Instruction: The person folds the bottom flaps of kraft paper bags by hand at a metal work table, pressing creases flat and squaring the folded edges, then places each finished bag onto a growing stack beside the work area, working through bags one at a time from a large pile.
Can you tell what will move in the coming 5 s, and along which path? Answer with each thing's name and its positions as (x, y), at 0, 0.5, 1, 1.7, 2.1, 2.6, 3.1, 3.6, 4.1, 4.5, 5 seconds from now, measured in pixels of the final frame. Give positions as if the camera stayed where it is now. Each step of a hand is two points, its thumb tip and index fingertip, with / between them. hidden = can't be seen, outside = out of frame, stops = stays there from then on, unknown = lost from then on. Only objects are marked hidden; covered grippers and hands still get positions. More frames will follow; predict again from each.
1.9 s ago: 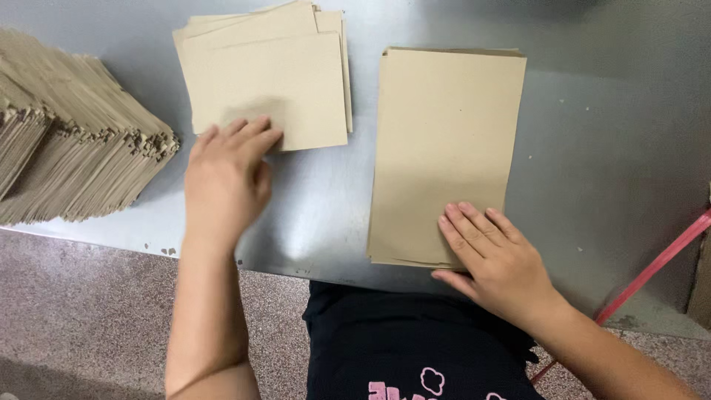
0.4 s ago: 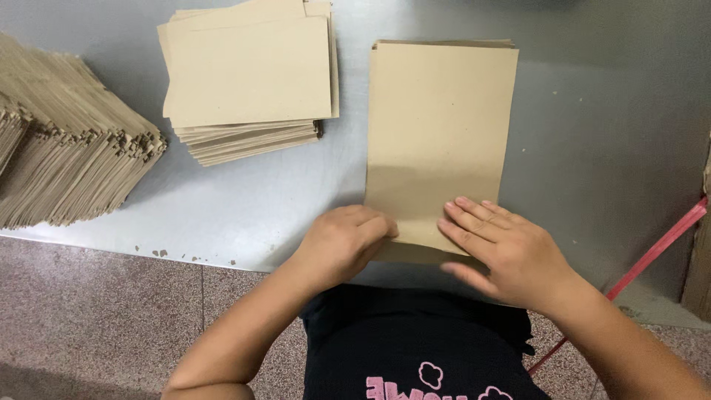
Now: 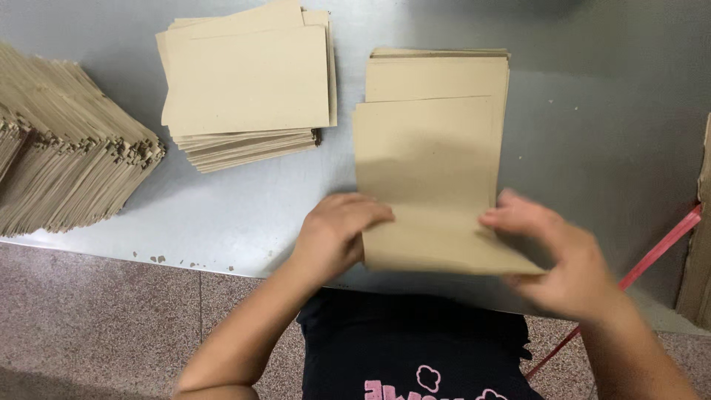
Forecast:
kraft paper sheet: (429, 189) (422, 157) (421, 156) (431, 151) (261, 89) (254, 73) stops
kraft paper sheet: hidden hidden hidden (428, 219) (428, 219) (436, 161) (435, 158) (432, 169) (432, 159) stops
left hand: (366, 225)/(386, 211) (379, 192)/(359, 139) (385, 195)/(369, 155) (395, 199)/(419, 166) (248, 147)/(269, 122) (392, 269)/(395, 243) (385, 261)/(391, 245) (379, 212)/(376, 203) (376, 191)/(368, 158) (380, 189)/(374, 166) (367, 205)/(370, 167)
right hand: (503, 269)/(493, 216) (473, 188)/(501, 144) (443, 199)/(454, 179) (439, 268)/(439, 247) (435, 269)/(433, 245) (444, 270)/(438, 256) (441, 268)/(437, 253) (501, 237)/(506, 218) (480, 190)/(520, 135) (471, 188)/(475, 171) (480, 251)/(496, 214)

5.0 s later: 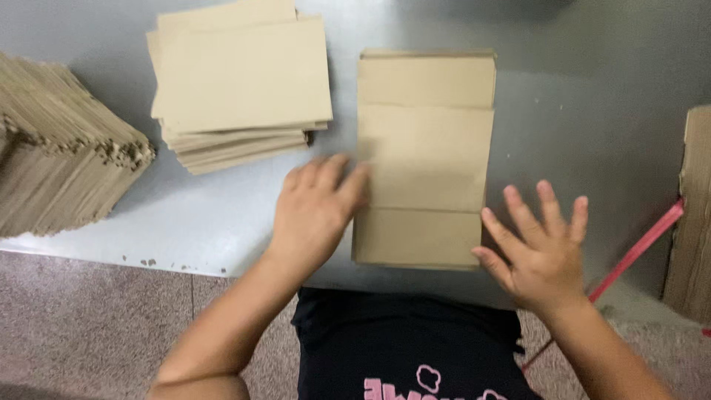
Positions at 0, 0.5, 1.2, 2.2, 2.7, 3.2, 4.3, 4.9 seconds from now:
kraft paper sheet: (422, 158) (383, 74) (242, 74) stops
kraft paper sheet: hidden (422, 172) (426, 156) (425, 158) (423, 155) stops
left hand: (360, 206)/(362, 168) (282, 128)/(306, 95) (393, 269)/(393, 245) (381, 260)/(386, 254) (389, 265)/(394, 249) (390, 266)/(395, 248) (384, 161)/(372, 145) (364, 206)/(354, 152)
right hand: (472, 250)/(487, 213) (435, 259)/(431, 245) (441, 267)/(433, 247) (437, 266)/(428, 249) (437, 257)/(431, 248) (437, 257)/(431, 248) (475, 174)/(501, 134) (484, 237)/(498, 201)

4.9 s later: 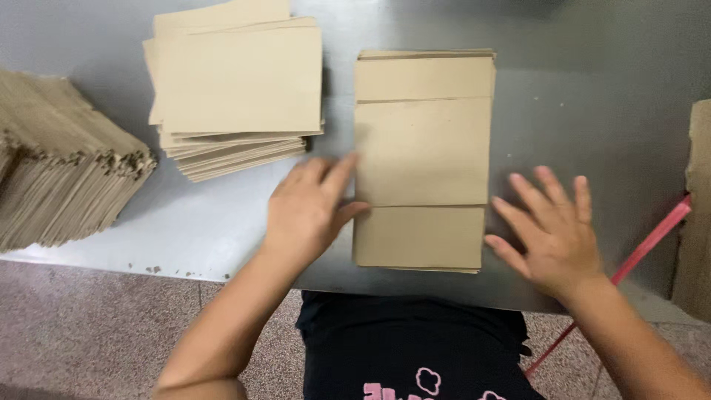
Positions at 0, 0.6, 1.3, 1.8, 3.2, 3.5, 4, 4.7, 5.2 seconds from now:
kraft paper sheet: (422, 152) (274, 70) (222, 97) (222, 97) (222, 97) (222, 97) (222, 97) (222, 97) hidden
kraft paper sheet: hidden (424, 159) (423, 155) (423, 155) (423, 154) (420, 150) (418, 139) (417, 124) (218, 88)
left hand: (365, 208)/(354, 154) (233, 113)/(265, 87) (378, 264)/(386, 253) (375, 269)/(388, 256) (349, 221)/(375, 193) (375, 178)/(346, 134) (378, 164)/(366, 144) (411, 193)/(439, 155) (205, 142)/(223, 129)
right hand: (488, 236)/(500, 199) (430, 265)/(432, 246) (435, 255)/(429, 244) (439, 265)/(432, 248) (478, 245)/(461, 223) (472, 180)/(510, 125) (471, 156)/(481, 126) (429, 273)/(428, 250) (424, 268)/(423, 252)

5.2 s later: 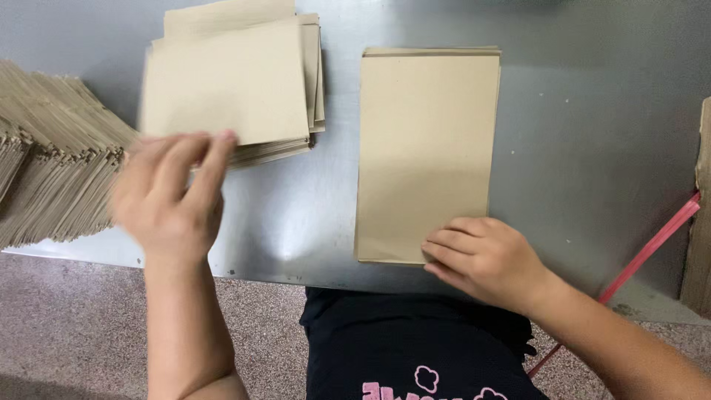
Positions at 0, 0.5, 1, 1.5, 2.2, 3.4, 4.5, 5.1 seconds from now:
kraft paper sheet: (427, 158) (429, 158) (429, 154) (429, 162) (429, 156) (225, 82) stops
left hand: (211, 140)/(228, 127) (384, 261)/(399, 230) (386, 265)/(398, 226) (391, 206)/(387, 182) (408, 206)/(382, 144) (252, 169)/(252, 144) (384, 185)/(356, 132) (384, 178)/(374, 159)
right hand: (428, 266)/(427, 251) (429, 267)/(430, 251) (435, 256)/(434, 245) (477, 215)/(479, 188) (416, 235)/(418, 203) (432, 253)/(435, 244) (484, 182)/(507, 139) (475, 175)/(490, 143)

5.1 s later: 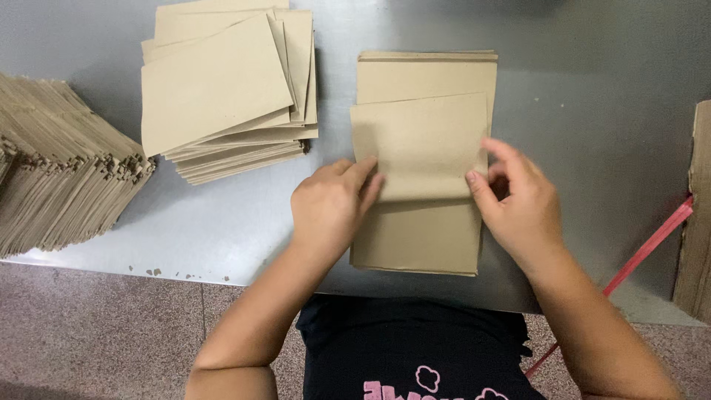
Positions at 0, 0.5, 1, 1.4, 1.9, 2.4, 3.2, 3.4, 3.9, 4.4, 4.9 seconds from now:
kraft paper sheet: (420, 150) (421, 150) (345, 87) (229, 85) stops
kraft paper sheet: hidden hidden (426, 183) (424, 159) (425, 160) (425, 157) (425, 157) (426, 159) (422, 154) (414, 144) (417, 139)
left hand: (380, 181)/(369, 162) (371, 212)/(373, 177) (252, 114)/(263, 109) (310, 216)/(325, 195) (380, 266)/(387, 252) (385, 267)/(388, 254) (391, 270)/(389, 248) (375, 262)/(393, 228) (379, 195)/(381, 183) (372, 168)/(366, 152) (386, 194)/(367, 148)
right hand: (470, 177)/(485, 145) (469, 237)/(483, 197) (423, 271)/(424, 245) (429, 266)/(429, 254) (437, 273)/(426, 250) (433, 262)/(430, 251) (442, 277)/(429, 250) (443, 269)/(423, 249) (485, 212)/(487, 189) (472, 172)/(495, 123) (402, 239)/(403, 193)

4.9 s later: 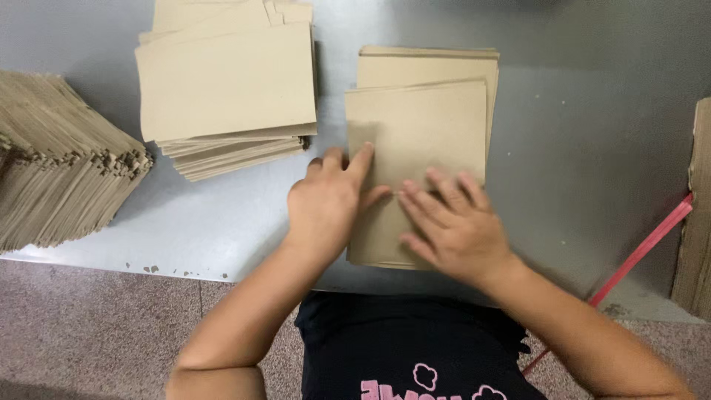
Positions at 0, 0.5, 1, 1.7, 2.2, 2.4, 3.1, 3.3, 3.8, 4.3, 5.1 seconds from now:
kraft paper sheet: (417, 137) (422, 130) (227, 84) (226, 24) (226, 24) (226, 24) (226, 24) (226, 24) (226, 24) (226, 24) hidden
kraft paper sheet: hidden (425, 205) (424, 154) (426, 151) (425, 152) (426, 150) (425, 153) (417, 153) (418, 149) (423, 143) (233, 58)
left hand: (385, 191)/(366, 146) (392, 187)/(417, 153) (209, 140)/(234, 123) (383, 258)/(387, 244) (398, 262)/(382, 248) (391, 256)/(389, 247) (370, 194)/(346, 138) (369, 191)/(369, 156) (380, 203)/(366, 161) (404, 198)/(429, 160) (237, 123)/(257, 59)
right hand: (401, 237)/(402, 190) (424, 266)/(422, 242) (421, 261)/(419, 240) (431, 253)/(423, 240) (431, 272)/(426, 245) (432, 256)/(424, 244) (474, 187)/(503, 131) (470, 184)/(518, 122) (401, 241)/(401, 201) (432, 267)/(431, 248) (393, 213)/(383, 199)

